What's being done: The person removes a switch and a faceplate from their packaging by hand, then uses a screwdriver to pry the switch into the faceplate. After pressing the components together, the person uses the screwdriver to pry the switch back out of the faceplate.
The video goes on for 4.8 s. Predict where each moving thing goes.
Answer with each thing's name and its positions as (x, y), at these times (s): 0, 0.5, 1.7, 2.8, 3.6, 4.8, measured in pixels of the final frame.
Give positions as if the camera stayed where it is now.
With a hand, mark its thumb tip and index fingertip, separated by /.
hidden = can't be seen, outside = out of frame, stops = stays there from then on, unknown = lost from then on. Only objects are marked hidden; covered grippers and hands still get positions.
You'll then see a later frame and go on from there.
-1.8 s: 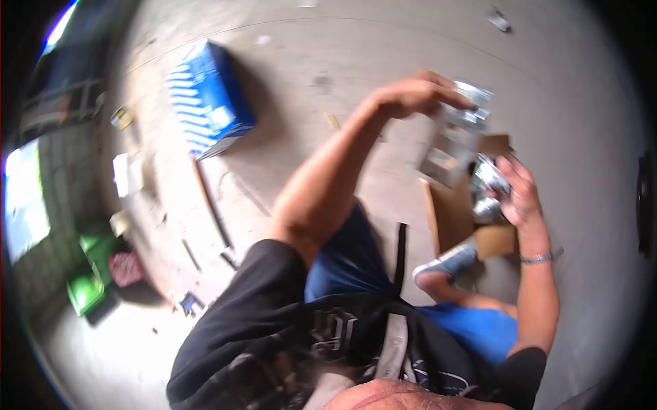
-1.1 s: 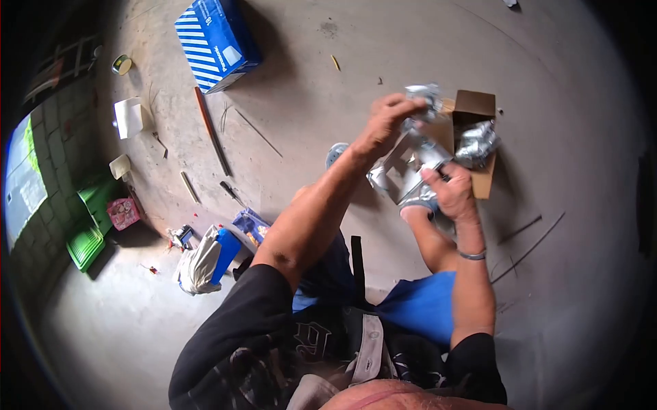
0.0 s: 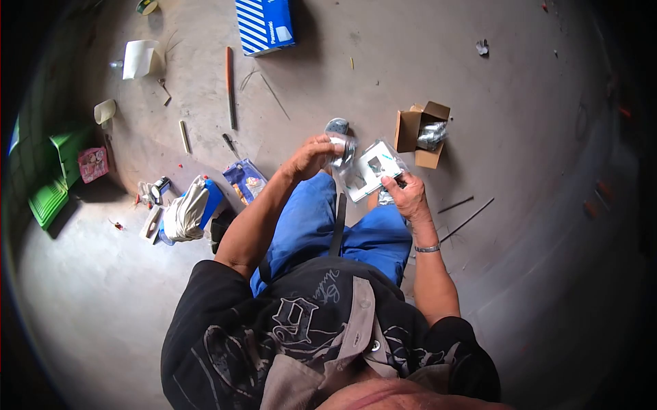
small black and white switch: (341, 153) (364, 179) (262, 30) (226, 74) (231, 91) (246, 103)
white faceplate in clear wrap: (372, 171) (377, 160) (269, 28) (263, 29) stops
small switch in plastic packet: (398, 182) (400, 180) (302, 12) (256, 3) stops
left hand: (340, 149)/(353, 145) (367, 171)/(374, 167) (264, 23)/(263, 29) (230, 73)/(231, 72) (233, 74)/(237, 80) (245, 85)/(246, 76)
right hand: (384, 178)/(385, 175) (401, 164)/(400, 166) outside (380, 109)/(389, 121) (446, 169)/(442, 164) (506, 218)/(507, 227)

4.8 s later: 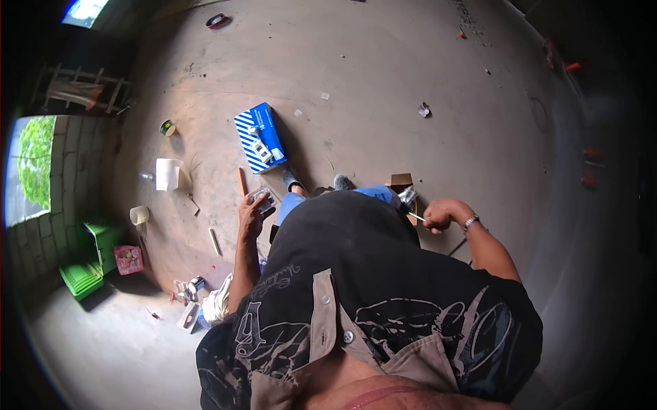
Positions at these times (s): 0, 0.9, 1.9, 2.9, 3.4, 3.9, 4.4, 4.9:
small black and white switch: (264, 202) (251, 170) (233, 159) (256, 152) (249, 125) (252, 115) (263, 135) (238, 92)
black and yellow screwdriver: (416, 216) (407, 188) (280, 170) (275, 152) (280, 122) (283, 121) (284, 137) (347, 135)
left hand: (262, 194)/(262, 189) (248, 165)/(250, 158) (231, 156)/(233, 143) (262, 152)/(257, 141) (250, 122)/(250, 116) (256, 115)/(255, 112) (271, 136)/(264, 133) (228, 98)/(242, 94)
right hand: (425, 223)/(430, 228) (422, 164)/(421, 170) (282, 172)/(268, 161) (279, 159)/(265, 152) (284, 132)/(275, 124) (287, 124)/(281, 115) (287, 141)/(290, 144) (323, 127)/(327, 133)

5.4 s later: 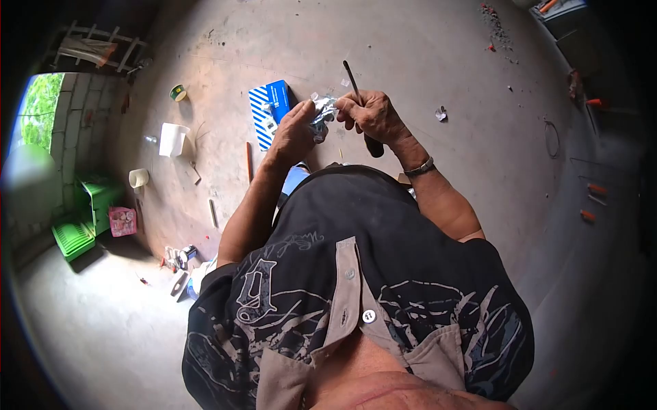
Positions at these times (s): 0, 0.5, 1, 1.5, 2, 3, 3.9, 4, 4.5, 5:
small black and white switch: (321, 114) (332, 105) (355, 103) (377, 102) (398, 102) (470, 39) outside outside outside outside
black and yellow screwdriver: (362, 109) (360, 99) (381, 90) (397, 88) (417, 106) (488, 50) (495, 6) (496, 6) outside outside
left hand: (311, 102)/(325, 106) (343, 113)/(331, 93) (372, 92)/(374, 93) (394, 95)/(396, 95) (391, 101)/(402, 99) (466, 30)/(465, 34) (482, 1)/(481, 3) (482, 0)/(480, 3) outside outside
right hand: (339, 102)/(337, 110) (349, 103)/(358, 107) (378, 91)/(382, 94) (400, 93)/(405, 96) (408, 104)/(412, 109) (481, 39)/(481, 46) outside/(486, 3) outside/(485, 3) outside outside

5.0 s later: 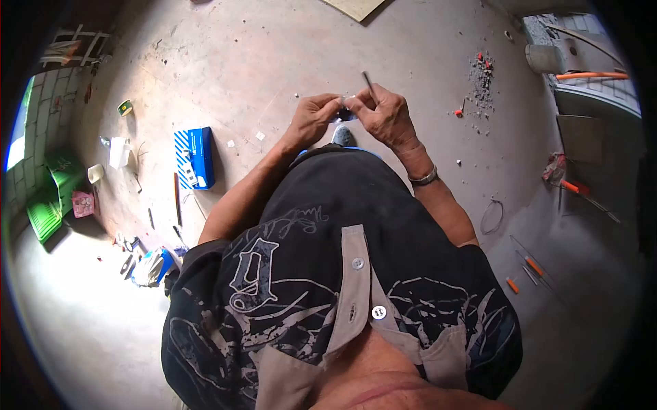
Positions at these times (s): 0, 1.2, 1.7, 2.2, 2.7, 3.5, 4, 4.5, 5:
small black and white switch: (345, 111) (272, 64) (261, 62) (262, 74) (256, 106) (245, 77) (258, 75) (261, 68) (262, 78)
black and yellow screwdriver: (376, 100) (300, 66) (275, 62) (267, 68) (263, 92) (280, 80) (282, 75) (298, 69) (290, 75)
clear plastic wrapper: hidden hidden hidden hidden hidden (255, 76) (261, 73) (267, 68) (263, 76)
left hand: (341, 100)/(349, 103) (263, 56)/(276, 54) (255, 63)/(257, 60) (258, 84)/(263, 80) (254, 110)/(269, 99) (230, 75)/(255, 78) (250, 68)/(271, 68) (245, 62)/(266, 58) (256, 66)/(271, 72)
right hand: (350, 100)/(361, 104) (284, 50)/(284, 68) (262, 63)/(274, 67) (260, 70)/(268, 73) (247, 94)/(256, 97) (264, 62)/(267, 75) (262, 66)/(266, 80) (272, 59)/(280, 72) (269, 73)/(276, 79)

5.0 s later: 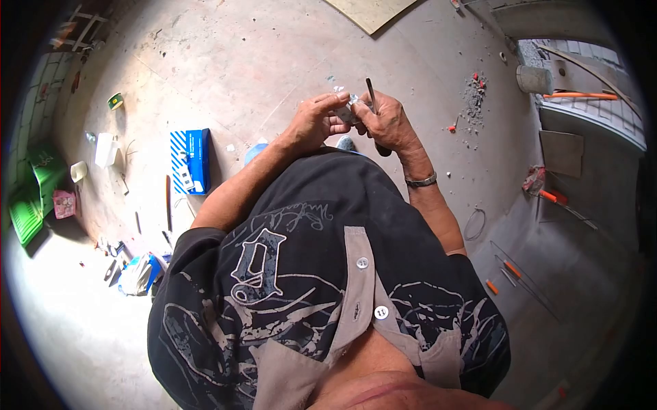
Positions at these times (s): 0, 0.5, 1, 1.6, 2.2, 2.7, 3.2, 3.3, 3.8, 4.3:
small black and white switch: (345, 108) (345, 109) (340, 99) (332, 85) outside outside hidden hidden hidden hidden
black and yellow screwdriver: (376, 113) (383, 121) (376, 115) (379, 98) outside outside hidden hidden hidden hidden
clear plastic wrapper: (346, 106) (351, 108) (351, 100) (342, 85) outside outside hidden hidden hidden hidden
left hand: (343, 95)/(351, 102) (337, 99)/(351, 98) (350, 107)/(339, 87) (330, 73)/(339, 70) outside outside unknown
right hand: (356, 106)/(358, 111) (357, 109)/(361, 117) (360, 107)/(364, 114) (360, 88)/(362, 97) outside outside unknown

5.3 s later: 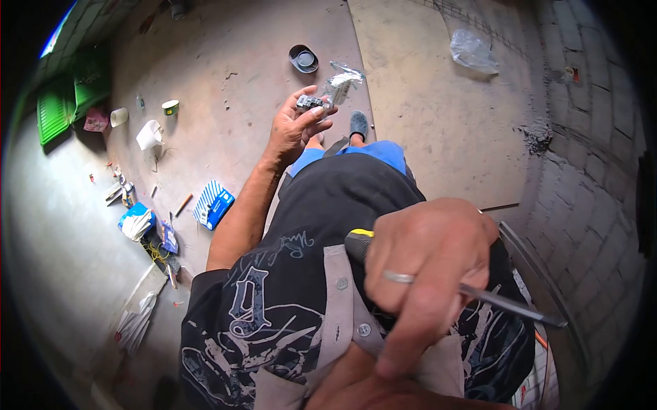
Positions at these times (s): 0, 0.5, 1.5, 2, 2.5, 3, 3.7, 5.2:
small black and white switch: (311, 104) (308, 99) (306, 110) (312, 121) (311, 124) (312, 130) stops
black and yellow screwdriver: (452, 285) (439, 285) (337, 98) (338, 110) (337, 112) (336, 118) (337, 125) (340, 127)
clear plastic wrapper: (342, 83) (339, 83) (302, 77) (305, 94) (303, 99) (303, 105) (307, 112) (325, 115)
left hand: (317, 109)/(315, 89) (319, 106)/(314, 85) (314, 121)/(301, 96) (320, 135)/(310, 115) (320, 138)/(314, 122) (320, 144)/(315, 131) (316, 150)/(314, 135) (313, 142)/(309, 124)
right hand: (435, 344)/(393, 353) (437, 345)/(395, 353) (311, 86)/(315, 96) (313, 100)/(318, 111) (312, 104)/(318, 113) (312, 111)/(318, 119) (315, 118)/(322, 127) (318, 120)/(325, 131)

